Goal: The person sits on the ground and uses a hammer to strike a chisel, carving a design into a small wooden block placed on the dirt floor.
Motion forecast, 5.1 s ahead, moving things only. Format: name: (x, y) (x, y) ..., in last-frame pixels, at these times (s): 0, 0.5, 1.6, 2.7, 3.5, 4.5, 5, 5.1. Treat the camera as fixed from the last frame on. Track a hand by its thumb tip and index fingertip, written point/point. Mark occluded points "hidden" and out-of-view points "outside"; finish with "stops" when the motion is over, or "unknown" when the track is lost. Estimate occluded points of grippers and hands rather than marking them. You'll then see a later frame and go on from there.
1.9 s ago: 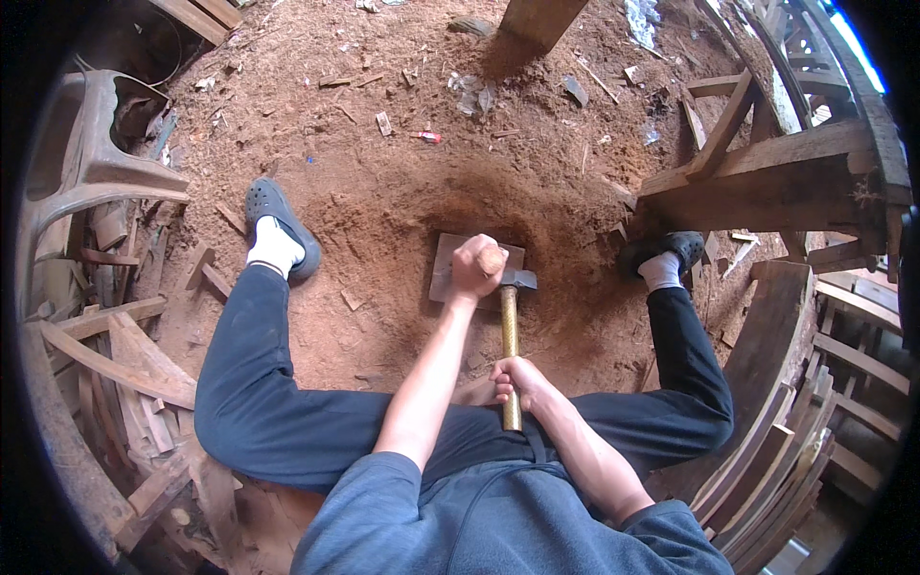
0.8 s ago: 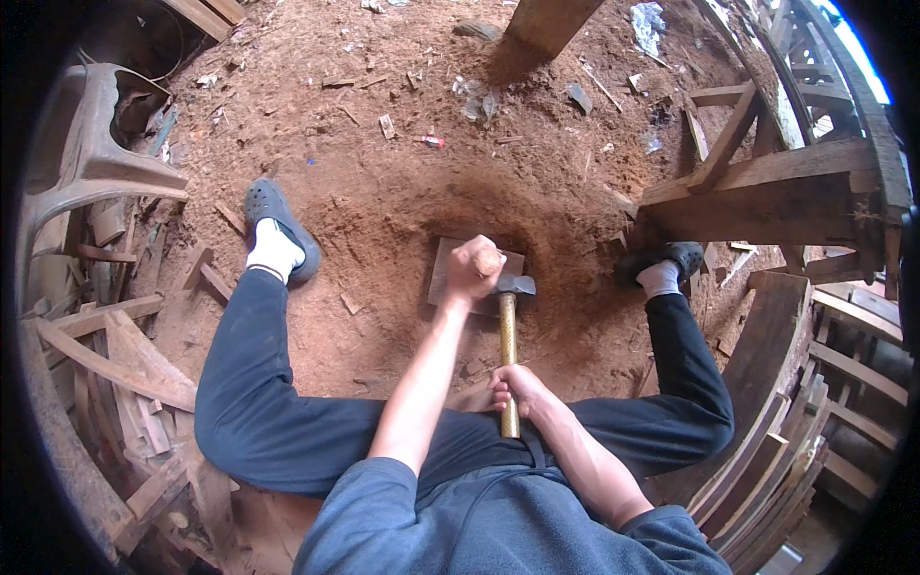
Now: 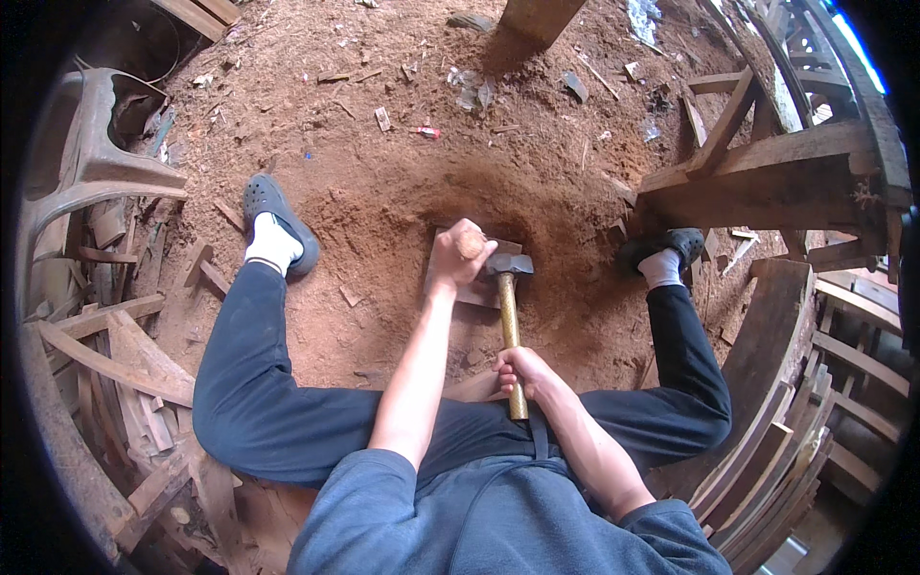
hammer with yellow handle: (509, 313) (514, 332) (513, 312) (510, 313) (510, 312) (554, 295) (503, 294) (504, 291)
chisel with wooden handle: (469, 246) (519, 282) (483, 266) (382, 235) (441, 251) (474, 244) (462, 253) (463, 249)
left hand: (495, 243)/(479, 241) (525, 263)/(518, 267) (504, 259)/(491, 256) (413, 216)/(393, 219) (473, 249)/(458, 244) (498, 253)/(481, 242) stops
right hand: (495, 364)/(505, 362) (498, 363)/(507, 362) (500, 355)/(510, 352) (496, 354)/(506, 349) (496, 355)/(506, 350) (537, 362)/(547, 354) (527, 356)/(532, 339) (525, 356)/(530, 340)

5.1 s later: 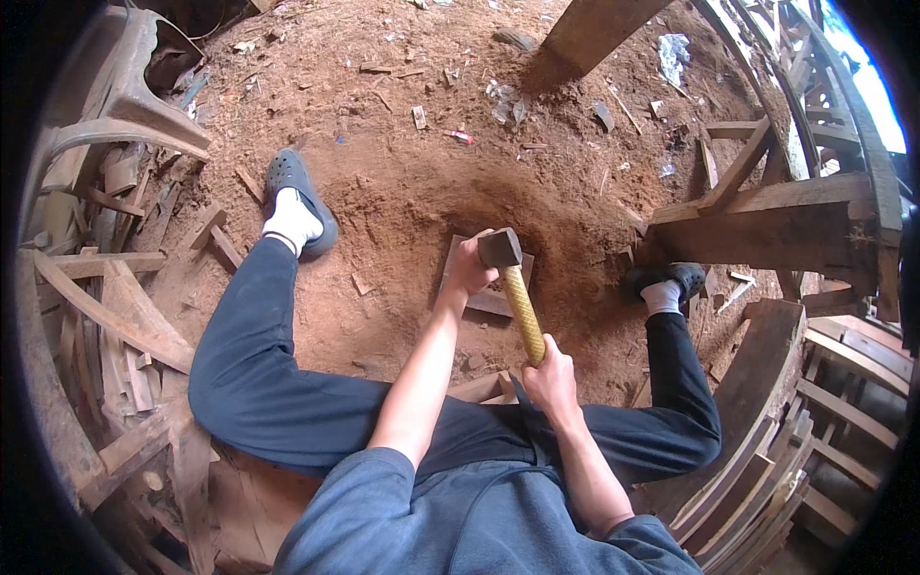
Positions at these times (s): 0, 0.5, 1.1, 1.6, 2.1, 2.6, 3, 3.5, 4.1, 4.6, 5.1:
hammer with yellow handle: (519, 298) (518, 299) (502, 303) (510, 297) (787, 345) (616, 272) (536, 301) (617, 311) (620, 305) (564, 311) (528, 330)
chisel with wooden handle: (483, 253) (481, 258) (475, 260) (480, 257) (501, 252) (505, 263) (499, 262) (509, 261) (515, 264) (515, 264) (516, 256)
left hand: (514, 265)/(502, 254) (511, 256)/(501, 250) (499, 252)/(490, 243) (508, 255)/(506, 244) (519, 254)/(506, 248) (514, 257)/(508, 253) (514, 262)/(510, 258) (521, 263)/(515, 260) (526, 263)/(520, 256) (538, 272)/(519, 251) (528, 263)/(524, 255)
right hand: (532, 362)/(538, 347) (518, 355)/(534, 350) (498, 368)/(505, 361) (504, 358)/(516, 353) (647, 399)/(670, 391) (574, 359)/(582, 357) (544, 350)/(549, 352) (568, 354)/(572, 353) (563, 359)/(571, 361) (538, 363)/(550, 367) (510, 370)/(524, 369)

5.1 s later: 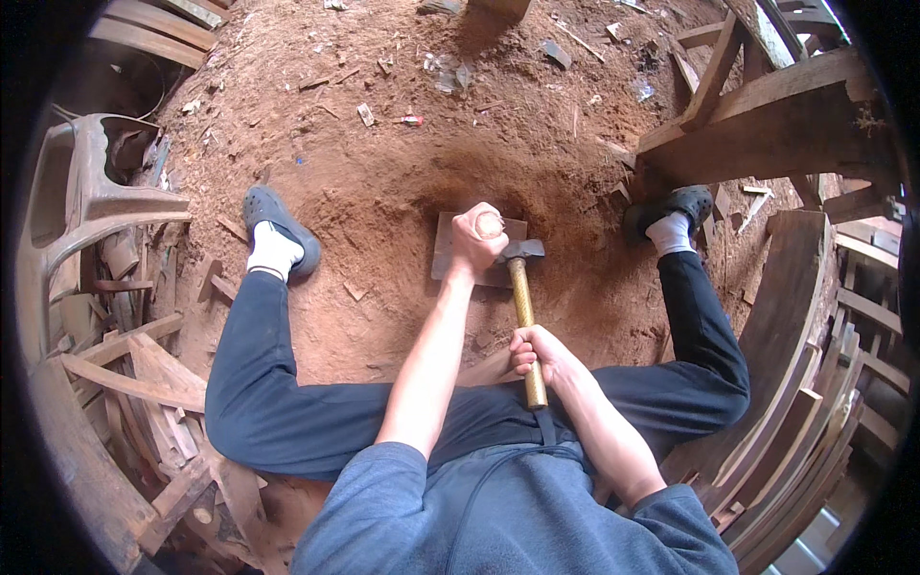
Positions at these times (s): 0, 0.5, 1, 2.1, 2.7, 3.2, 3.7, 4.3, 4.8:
chisel with wooden handle: (487, 226) (497, 235) (498, 235) (498, 245) (495, 238) (498, 238) (482, 235) (489, 241) (490, 243)
left hand: (503, 230)/(496, 222) (509, 230)/(502, 225) (509, 228)/(502, 224) (505, 218)/(504, 250) (519, 230)/(503, 232) (517, 234)/(504, 231) (506, 230)/(497, 231) (506, 237)/(499, 235) (506, 239)/(499, 239)

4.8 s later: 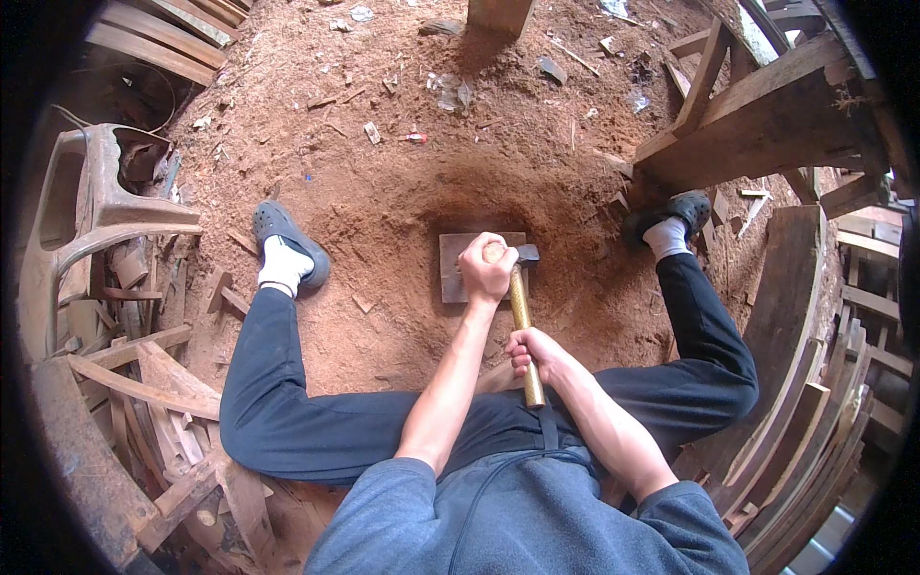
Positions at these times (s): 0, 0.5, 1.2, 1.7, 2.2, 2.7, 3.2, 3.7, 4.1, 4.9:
hammer with yellow handle: (519, 303) (511, 282) (519, 299) (518, 299) (519, 298) (563, 261) (517, 280) (592, 248) (653, 286) (593, 248)
chisel with wooden handle: (493, 253) (563, 261) (416, 241) (446, 244) (463, 239) (477, 237) (473, 243) (489, 241) (490, 241) (493, 247)
left hand: (508, 249)/(502, 249) (599, 275)/(591, 268) (431, 230)/(428, 225) (466, 244)/(463, 242) (494, 252)/(475, 231) (506, 247)/(486, 237) (499, 246)/(488, 231) (502, 244)/(493, 238) stops
right hand: (507, 346)/(520, 343) (509, 333)/(514, 337) (510, 340)/(524, 337) (511, 340)/(520, 336) (511, 335)/(523, 334) (553, 353)/(564, 338) (530, 345)/(535, 324) (568, 348)/(579, 333) (571, 330)/(579, 320) (572, 329)/(573, 318)

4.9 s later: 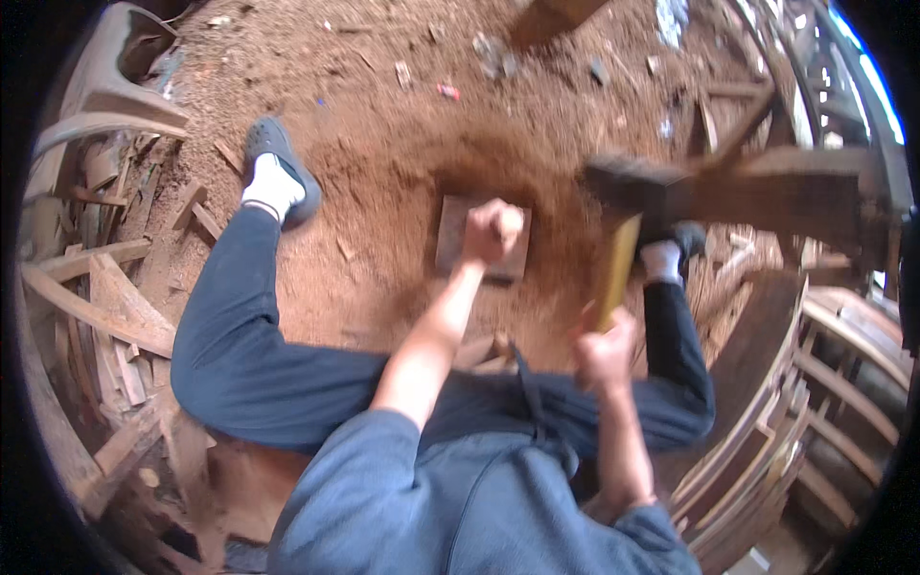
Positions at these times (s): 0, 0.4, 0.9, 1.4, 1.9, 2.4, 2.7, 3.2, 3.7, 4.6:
hammer with yellow handle: (620, 253) (546, 272) (631, 286) (568, 266) (527, 287) (522, 289) stops
left hand: (517, 219)/(514, 212) (516, 227)/(510, 220) (517, 225)/(511, 217) (522, 227)/(512, 215) (550, 233)/(520, 204) (523, 214)/(518, 208) (524, 208)/(518, 206) (514, 211)/(511, 208) (514, 192)/(520, 207) (532, 202)/(511, 234)
right hand: (581, 325)/(584, 314) (564, 320)/(564, 312) (588, 315)/(591, 313) (538, 331)/(550, 328) (504, 321)/(517, 321) (496, 327)/(511, 327) (495, 327)/(508, 327) stops

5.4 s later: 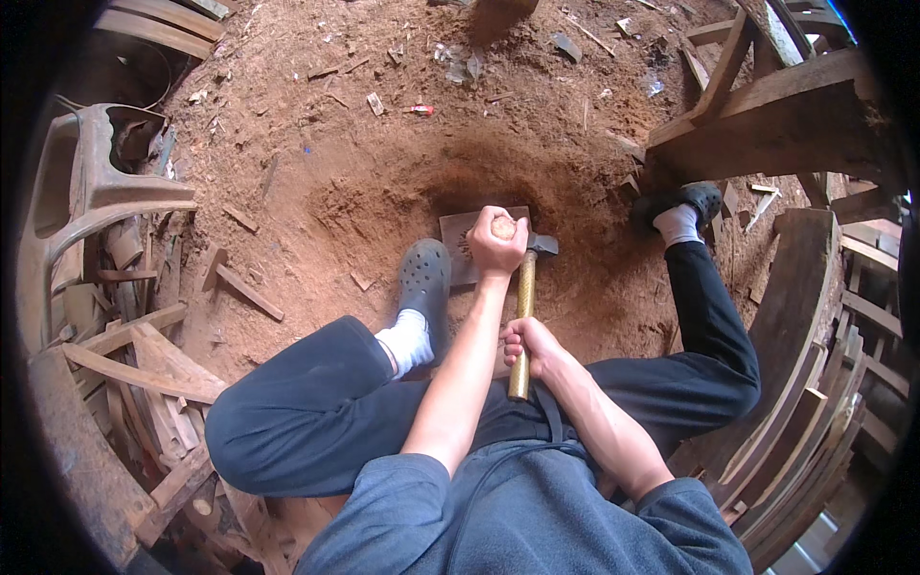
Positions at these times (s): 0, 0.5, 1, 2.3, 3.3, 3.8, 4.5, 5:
chisel with wooden handle: (502, 227) (490, 215) (506, 230) (487, 219) (510, 222) (515, 223) (487, 221) (470, 216)
left hand: (525, 216)/(507, 219) (506, 216)/(501, 210) (517, 219)/(509, 218) (505, 220)/(498, 216) (522, 219)/(517, 214) (527, 219)/(520, 215) (506, 220)/(501, 215) (503, 222)/(489, 212)
right hand: (504, 333)/(514, 333) (501, 335)/(514, 332) (505, 332)/(510, 332) (504, 331)/(517, 331) (506, 313)/(518, 314) (494, 310)/(503, 313) stops

